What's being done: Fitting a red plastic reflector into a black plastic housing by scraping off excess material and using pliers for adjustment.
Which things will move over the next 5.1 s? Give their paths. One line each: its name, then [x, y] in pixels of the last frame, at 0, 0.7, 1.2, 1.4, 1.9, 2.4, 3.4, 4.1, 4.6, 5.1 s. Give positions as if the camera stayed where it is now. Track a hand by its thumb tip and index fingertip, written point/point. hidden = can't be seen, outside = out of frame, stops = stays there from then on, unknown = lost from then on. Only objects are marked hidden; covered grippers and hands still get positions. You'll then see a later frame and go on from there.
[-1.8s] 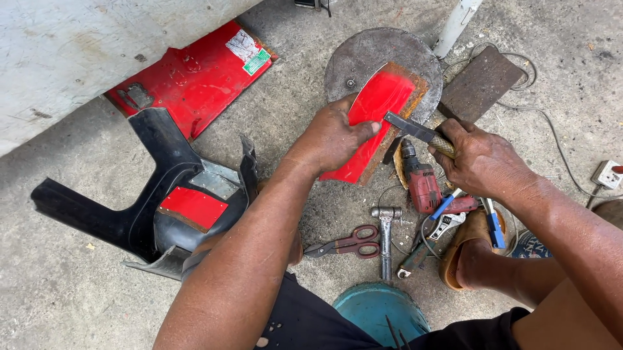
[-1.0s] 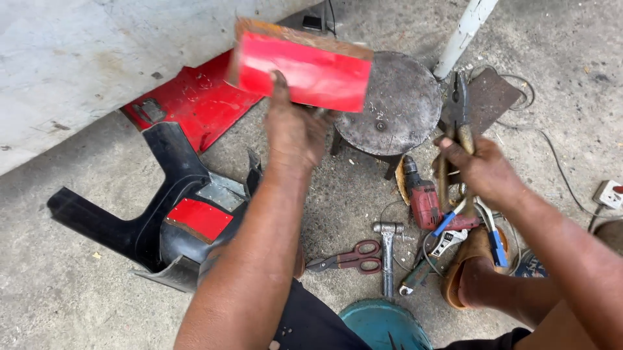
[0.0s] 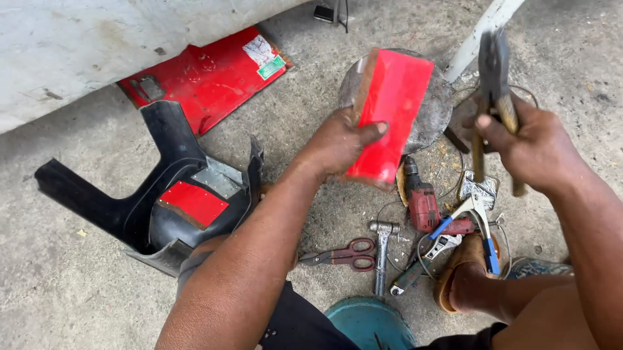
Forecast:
curved red metal sheet with rusty edge: [389, 115] [398, 117] [402, 131] [402, 139] [407, 149] [402, 157] [404, 159] [399, 165] [409, 162] [426, 142]
large pliers with yellowish-brown handles: [495, 105] [461, 158] [448, 165] [447, 167] [443, 177] [447, 173] [440, 169] [456, 158] [447, 172] [468, 154]
left hand: [387, 130]/[387, 126] [390, 125]/[391, 115] [392, 142]/[397, 135] [393, 148]/[397, 141] [397, 161]/[388, 138] [401, 145]/[396, 152] [397, 148]/[392, 151] [406, 153]/[405, 120] [400, 167]/[404, 133] [419, 145]/[433, 125]
right hand: [479, 125]/[479, 113] [461, 172]/[455, 135] [445, 180]/[436, 143] [441, 181]/[436, 147] [436, 187]/[449, 182] [444, 181]/[451, 164] [440, 180]/[451, 173] [453, 169]/[459, 149] [449, 180]/[455, 175] [469, 163]/[471, 138]

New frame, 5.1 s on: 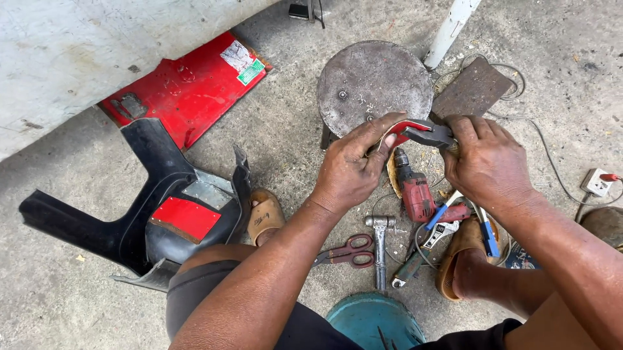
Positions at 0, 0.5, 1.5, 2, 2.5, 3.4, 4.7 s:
curved red metal sheet with rusty edge: [399, 134] [383, 135] [385, 153] [395, 132] [391, 126] [394, 127] [319, 90]
large pliers with yellowish-brown handles: [448, 140] [440, 150] [430, 161] [438, 161] [418, 170] [419, 173] [427, 158]
left hand: [393, 139]/[403, 117] [379, 127]/[381, 110] [380, 162]/[373, 137] [386, 147]/[386, 117] [379, 139]/[376, 109] [382, 143]/[376, 109] [311, 88]/[306, 80]
right hand: [450, 149]/[450, 123] [439, 158]/[445, 133] [427, 175]/[435, 167] [427, 171]/[434, 155] [416, 181]/[418, 161] [412, 184]/[421, 172] [413, 180]/[420, 170]

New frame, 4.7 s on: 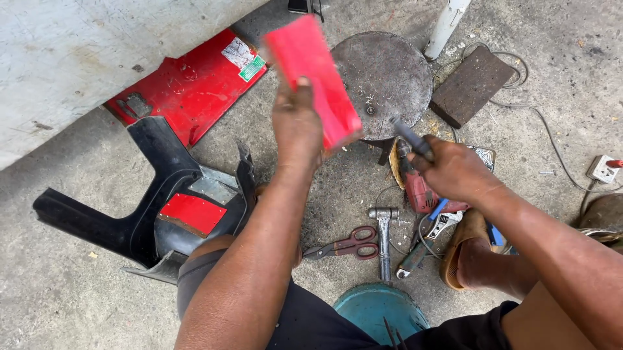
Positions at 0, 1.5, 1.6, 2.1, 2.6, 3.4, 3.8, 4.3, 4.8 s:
curved red metal sheet with rusty edge: [314, 85] [354, 89] [357, 90] [369, 89] [385, 108] [398, 126] [383, 115] [388, 136] [394, 144]
large pliers with yellowish-brown handles: [424, 150] [465, 151] [463, 149] [441, 154] [430, 160] [427, 175] [436, 161] [429, 164] [426, 171]
left hand: [306, 83]/[302, 75] [371, 114]/[356, 94] [371, 114]/[359, 92] [363, 112]/[362, 92] [367, 130]/[377, 116] [382, 146]/[385, 123] [370, 136]/[369, 112] [388, 156]/[386, 124] [385, 163]/[385, 133]
right hand: [411, 171]/[418, 162] [460, 169]/[464, 163] [455, 173]/[462, 169] [451, 184]/[436, 160] [444, 185]/[450, 165] [423, 191]/[426, 174] [433, 174]/[433, 157] [424, 174]/[429, 165] [427, 188]/[429, 176]

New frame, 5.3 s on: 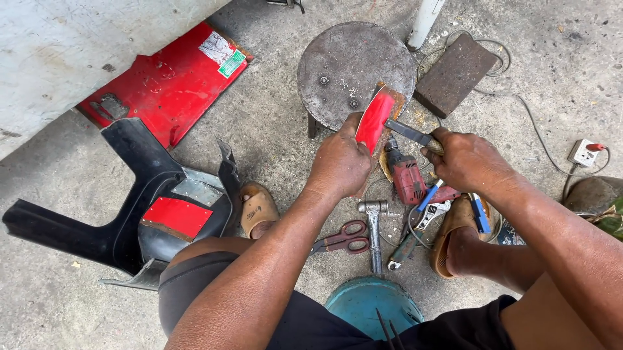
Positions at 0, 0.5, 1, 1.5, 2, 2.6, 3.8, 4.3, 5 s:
curved red metal sheet with rusty edge: [374, 128] [378, 133] [386, 130] [377, 138] [350, 126] [340, 116] [309, 80] [312, 75] [357, 94]
large pliers with yellowish-brown handles: [431, 144] [439, 138] [451, 137] [453, 129] [435, 162] [423, 179] [392, 186] [386, 195] [422, 169]
left hand: [361, 145]/[364, 117] [365, 149]/[367, 121] [367, 145]/[378, 116] [371, 134]/[361, 110] [333, 106]/[340, 107] [317, 94]/[325, 96] [282, 77]/[295, 78] [287, 67]/[300, 69] [351, 111]/[349, 78]
right hand: [428, 157]/[433, 148] [425, 145]/[438, 141] [441, 144]/[453, 133] [439, 138]/[454, 136] [427, 176]/[431, 161] [413, 191]/[413, 179] [372, 194]/[378, 183] [365, 208]/[381, 224] [409, 181]/[411, 150]

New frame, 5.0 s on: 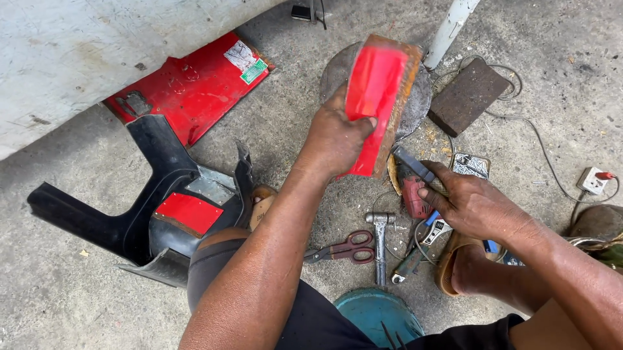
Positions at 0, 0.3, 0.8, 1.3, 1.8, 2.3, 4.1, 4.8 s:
curved red metal sheet with rusty edge: [378, 105] [396, 119] [401, 128] [311, 82] [374, 129] [470, 149] outside [469, 168]
large pliers with yellowish-brown handles: [434, 182] [426, 184] [414, 184] [438, 203] [373, 238] stops
broken black plastic stool with metal patches: [165, 205] [165, 205] [165, 205] [165, 205] [165, 205] [165, 205] [285, 102] [357, 128]
left hand: [372, 121]/[371, 90] [382, 133]/[376, 94] [388, 151]/[388, 118] [322, 89]/[309, 80] [361, 118]/[360, 109] [205, 79]/[220, 82] outside/[97, 116] [255, 158]/[283, 148]
right hand: [421, 192]/[424, 163] [418, 195]/[415, 163] [414, 202]/[419, 184] [421, 205]/[426, 200] [402, 159]/[381, 177] [470, 150]/[479, 151] outside [474, 145]/[447, 126]

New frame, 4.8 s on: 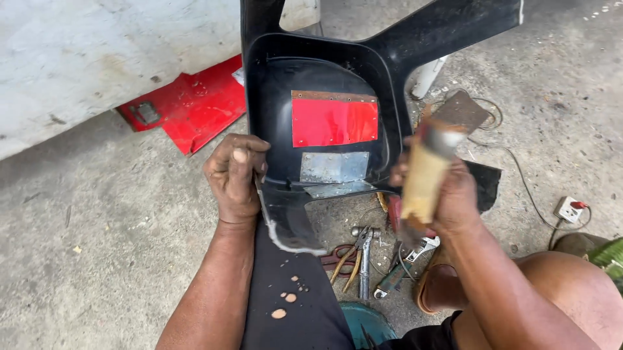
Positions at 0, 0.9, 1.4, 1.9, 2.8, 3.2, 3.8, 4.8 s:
curved red metal sheet with rusty edge: [428, 175] [276, 221] [274, 223] [260, 222] [258, 226] [251, 225] [250, 227] [253, 222]
broken black plastic stool with metal patches: [329, 131] [258, 125] [272, 115] [281, 113] [273, 115] [279, 110] [284, 109] [277, 109]
left hand: [241, 148]/[267, 145] [223, 152]/[252, 140] [226, 164]/[249, 154] [222, 164]/[242, 164] [222, 163]/[248, 168] [218, 167]/[235, 168] stops
right hand: [431, 154]/[411, 138] [247, 189]/[265, 173] [295, 215]/[288, 205] [292, 225]/[274, 206] [274, 229]/[261, 221] [276, 226]/[268, 214] [292, 223]/[270, 223] [263, 243]/[264, 219]

